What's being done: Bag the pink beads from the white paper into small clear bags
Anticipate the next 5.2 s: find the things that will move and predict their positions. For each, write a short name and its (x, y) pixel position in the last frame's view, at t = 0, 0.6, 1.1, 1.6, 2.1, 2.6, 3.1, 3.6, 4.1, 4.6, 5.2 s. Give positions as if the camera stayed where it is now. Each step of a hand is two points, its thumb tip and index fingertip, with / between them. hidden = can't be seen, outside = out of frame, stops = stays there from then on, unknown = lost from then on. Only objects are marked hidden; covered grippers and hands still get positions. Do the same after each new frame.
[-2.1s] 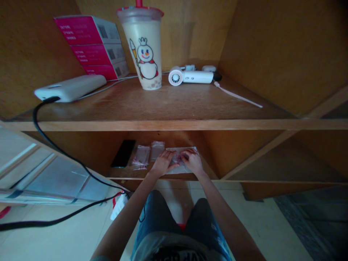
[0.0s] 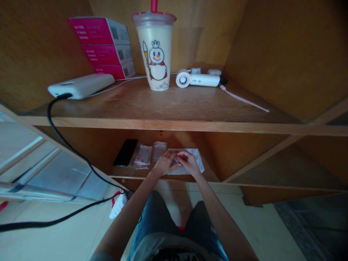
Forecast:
right hand: (178, 157)/(176, 155) (187, 158)/(185, 158) (187, 158)/(186, 158) (187, 158)/(185, 157) (186, 157)/(185, 156) (181, 160)/(180, 160) (183, 159)/(181, 159) (183, 160)/(181, 159) (181, 163)/(181, 161) (185, 159)/(182, 159) (185, 159)/(184, 159)

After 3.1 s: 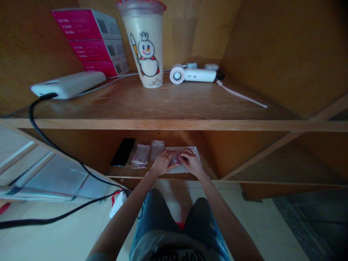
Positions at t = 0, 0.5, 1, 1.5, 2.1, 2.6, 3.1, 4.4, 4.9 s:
left hand: (178, 165)/(176, 154) (178, 164)/(175, 153) (178, 164)/(175, 153) (177, 164)/(175, 152) (177, 164)/(175, 153) (177, 163)/(176, 153) (177, 164)/(176, 153) (177, 164)/(174, 150) (171, 157)/(169, 147)
right hand: (180, 158)/(178, 158) (181, 158)/(179, 157) (179, 162)/(179, 159) (183, 158)/(180, 157) (183, 157)/(182, 157) (182, 158)/(182, 157) (182, 157)/(181, 157) (176, 160)/(175, 161) (184, 150)/(183, 151)

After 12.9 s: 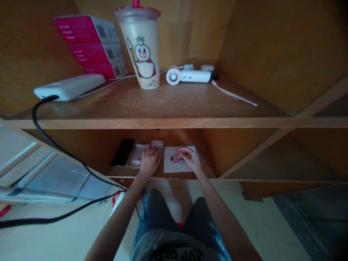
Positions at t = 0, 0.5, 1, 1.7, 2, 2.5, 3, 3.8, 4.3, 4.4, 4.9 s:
small clear zip bag: (158, 147) (157, 148) (172, 152) (175, 151) (174, 152) (173, 151) (176, 154) stops
left hand: (159, 155)/(159, 152) (159, 155)/(161, 153) (165, 150)/(165, 144) (168, 150)/(167, 146) (166, 149)/(166, 146) (169, 151)/(163, 143) (183, 161)/(177, 145) (183, 162)/(176, 145) (183, 161)/(177, 148) stops
right hand: (179, 153)/(178, 152) (179, 153)/(178, 152) (180, 152)/(179, 145) (182, 149)/(183, 151) (182, 150)/(181, 151) (181, 152)/(181, 153) (181, 153)/(180, 152) (181, 155)/(179, 155) (179, 153)/(176, 155) (178, 154)/(175, 156) (186, 149)/(185, 151)

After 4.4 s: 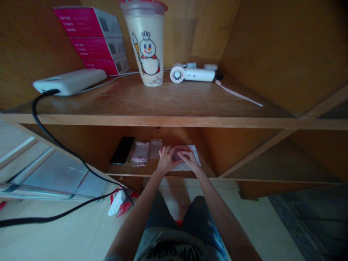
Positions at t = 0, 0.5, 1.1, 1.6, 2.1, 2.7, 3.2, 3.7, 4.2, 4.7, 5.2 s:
right hand: (178, 153)/(176, 155) (187, 148)/(185, 150) (186, 161)/(184, 162) (183, 152)/(182, 152) stops

